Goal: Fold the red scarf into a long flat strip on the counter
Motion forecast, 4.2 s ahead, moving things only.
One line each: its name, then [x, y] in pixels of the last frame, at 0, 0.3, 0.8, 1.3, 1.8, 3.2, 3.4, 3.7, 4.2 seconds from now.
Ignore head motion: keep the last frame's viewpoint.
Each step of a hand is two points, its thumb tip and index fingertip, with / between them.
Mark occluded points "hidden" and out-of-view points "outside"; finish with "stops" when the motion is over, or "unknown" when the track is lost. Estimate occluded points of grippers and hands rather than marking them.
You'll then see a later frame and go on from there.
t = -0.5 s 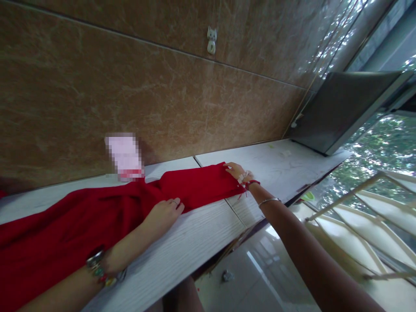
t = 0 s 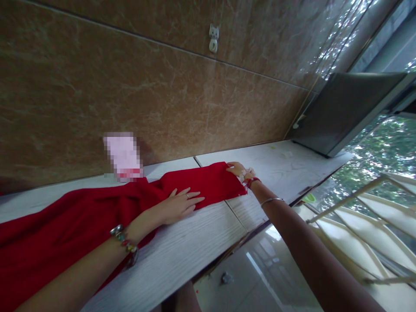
red fringed scarf: [133, 204] [134, 203] [134, 204] [135, 206] [130, 206] [108, 210] [106, 211] [109, 209] [111, 209]
left hand: [195, 206]/[205, 199] [205, 188]/[206, 178] [207, 191]/[204, 178] [199, 188]/[197, 179] [195, 187]/[185, 177] [167, 196]/[172, 194] [166, 198]/[169, 197] [164, 196]/[170, 195] [166, 193]/[168, 195]

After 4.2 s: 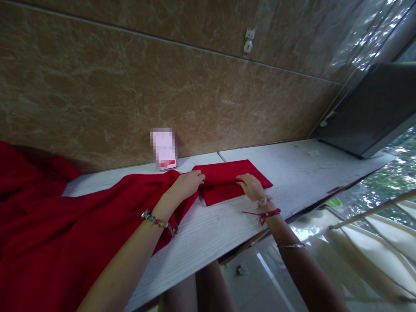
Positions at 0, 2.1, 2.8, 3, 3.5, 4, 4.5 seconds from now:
red fringed scarf: [157, 191] [168, 192] [166, 190] [166, 190] [168, 191] stops
left hand: [201, 181]/[202, 183] [208, 196]/[221, 195] [201, 187]/[206, 193] [201, 187]/[208, 191] [202, 196]/[213, 193] [215, 199]/[213, 197] [214, 216]/[216, 200]
right hand: [233, 182]/[233, 176] [247, 198]/[240, 195] [231, 191]/[232, 192] [235, 188]/[232, 189] [240, 195]/[238, 199] [236, 191]/[228, 190] [220, 177]/[217, 168]

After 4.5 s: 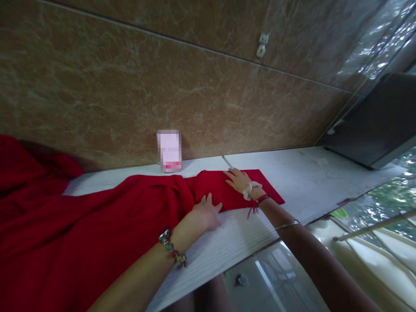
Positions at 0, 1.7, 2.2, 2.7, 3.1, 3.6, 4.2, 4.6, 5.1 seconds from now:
left hand: [219, 224]/[221, 206] [218, 231]/[222, 205] [217, 233]/[223, 206] [218, 237]/[223, 206] [225, 226]/[222, 200] [212, 197]/[208, 186] [213, 201]/[207, 186] stops

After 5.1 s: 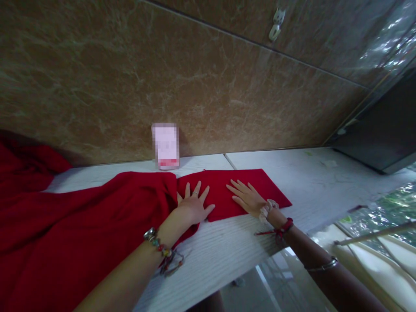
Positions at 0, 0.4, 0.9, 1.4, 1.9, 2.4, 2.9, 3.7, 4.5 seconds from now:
red fringed scarf: [168, 195] [170, 194] [169, 196] [170, 196] [175, 197] [178, 201] [181, 200] [187, 201] [187, 202]
left hand: [214, 204]/[207, 188] [216, 206]/[209, 189] [219, 215]/[210, 190] [207, 192]/[209, 193] [212, 201]/[215, 196] [216, 204]/[222, 204] [234, 213]/[236, 203] stops
right hand: [231, 198]/[225, 187] [256, 177]/[254, 172] [236, 194]/[229, 184] [249, 181]/[243, 174] [240, 195]/[228, 191] [245, 199]/[235, 199] [237, 178]/[226, 176] [224, 170]/[221, 170] unknown

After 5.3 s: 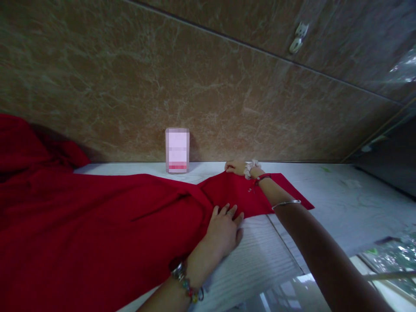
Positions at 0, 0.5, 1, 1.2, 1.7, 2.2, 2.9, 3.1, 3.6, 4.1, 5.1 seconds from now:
red fringed scarf: [193, 208] [192, 207] [191, 205] [186, 204] [186, 206] [186, 207] [186, 205] [187, 205] [200, 211] [201, 211] [207, 220]
left hand: [241, 230]/[243, 215] [243, 230]/[243, 215] [239, 226]/[238, 210] [235, 221]/[233, 208] [236, 224]/[237, 213] [237, 226]/[240, 217] [237, 225]/[240, 217] [237, 226]/[239, 215] [193, 225]/[196, 202] [160, 187]/[165, 175] unknown

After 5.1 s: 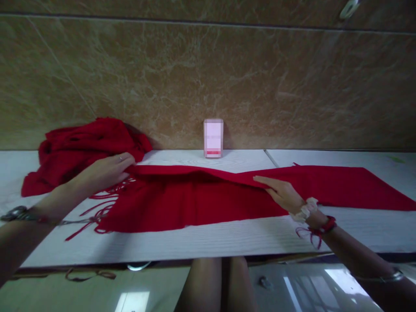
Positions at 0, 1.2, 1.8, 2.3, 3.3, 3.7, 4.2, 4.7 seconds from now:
red fringed scarf: [240, 194] [241, 181] [230, 177] [226, 176] [232, 179] stops
right hand: [265, 186]/[250, 179] [245, 188]/[237, 181] [205, 191]/[199, 182] [213, 179]/[204, 177] [208, 192]/[199, 192] [205, 195]/[196, 191] [207, 194]/[202, 195] [208, 195]/[198, 196]

